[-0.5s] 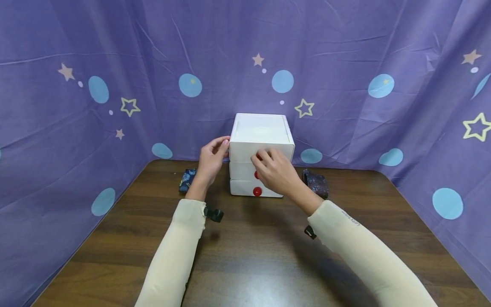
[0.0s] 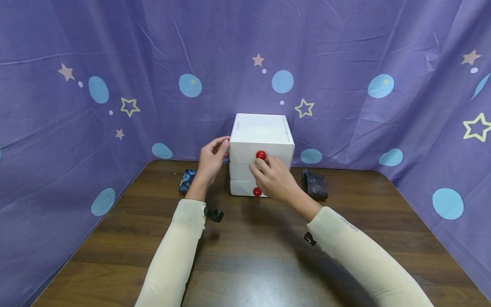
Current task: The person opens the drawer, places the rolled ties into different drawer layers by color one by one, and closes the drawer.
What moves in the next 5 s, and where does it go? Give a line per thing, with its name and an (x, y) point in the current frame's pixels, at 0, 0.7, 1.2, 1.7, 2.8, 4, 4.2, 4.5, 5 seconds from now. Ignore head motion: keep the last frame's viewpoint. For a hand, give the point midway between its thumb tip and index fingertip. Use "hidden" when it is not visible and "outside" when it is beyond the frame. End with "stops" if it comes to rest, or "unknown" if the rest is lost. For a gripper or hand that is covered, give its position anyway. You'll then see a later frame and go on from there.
right hand: (248, 169) (247, 178) (251, 177) (252, 175) (252, 176) (252, 182) stops

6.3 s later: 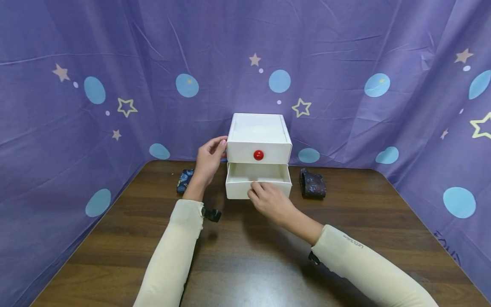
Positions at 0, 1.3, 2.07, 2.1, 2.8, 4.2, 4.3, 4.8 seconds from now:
white plastic drawer with red knob: (259, 182) (259, 186) (259, 188) (259, 188) (259, 191) stops
right hand: (249, 192) (251, 200) (251, 204) (251, 204) (251, 210) (248, 218) (248, 219) (243, 224)

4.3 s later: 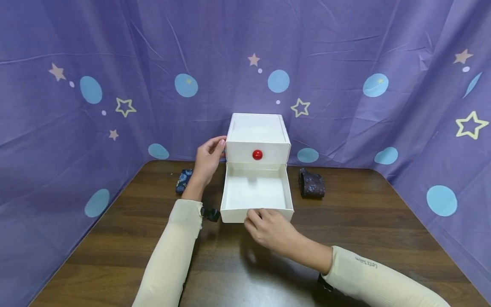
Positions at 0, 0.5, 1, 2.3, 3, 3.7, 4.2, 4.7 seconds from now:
right hand: (247, 219) (241, 224) (251, 208) (301, 175) (303, 180) (302, 186) stops

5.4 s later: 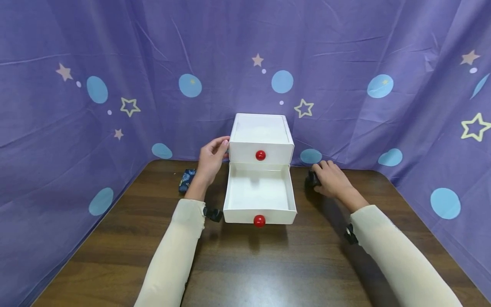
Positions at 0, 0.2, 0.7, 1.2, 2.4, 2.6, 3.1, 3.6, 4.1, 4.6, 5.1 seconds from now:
dark purple patterned rolled tie: (314, 178) (315, 175) (315, 172) (315, 172) (298, 173) (292, 174) (273, 177) (261, 182) (258, 182) (259, 186) (260, 189)
right hand: (309, 180) (311, 177) (311, 174) (311, 174) (295, 174) (289, 174) (270, 178) (256, 183) (252, 184) (250, 190) (248, 194)

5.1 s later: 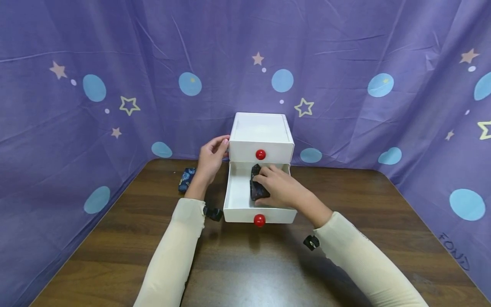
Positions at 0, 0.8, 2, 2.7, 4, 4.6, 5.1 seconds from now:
right hand: (249, 192) (248, 192) (242, 209) (242, 225) (251, 219) (250, 216) (250, 213)

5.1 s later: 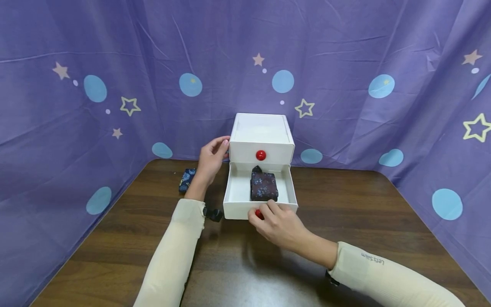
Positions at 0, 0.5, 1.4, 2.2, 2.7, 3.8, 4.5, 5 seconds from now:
white plastic drawer with red knob: (261, 192) (261, 191) (262, 188) (262, 185) (262, 184) (261, 180) stops
right hand: (249, 214) (249, 212) (251, 207) (250, 201) (250, 197) (250, 189) (249, 184) (249, 181)

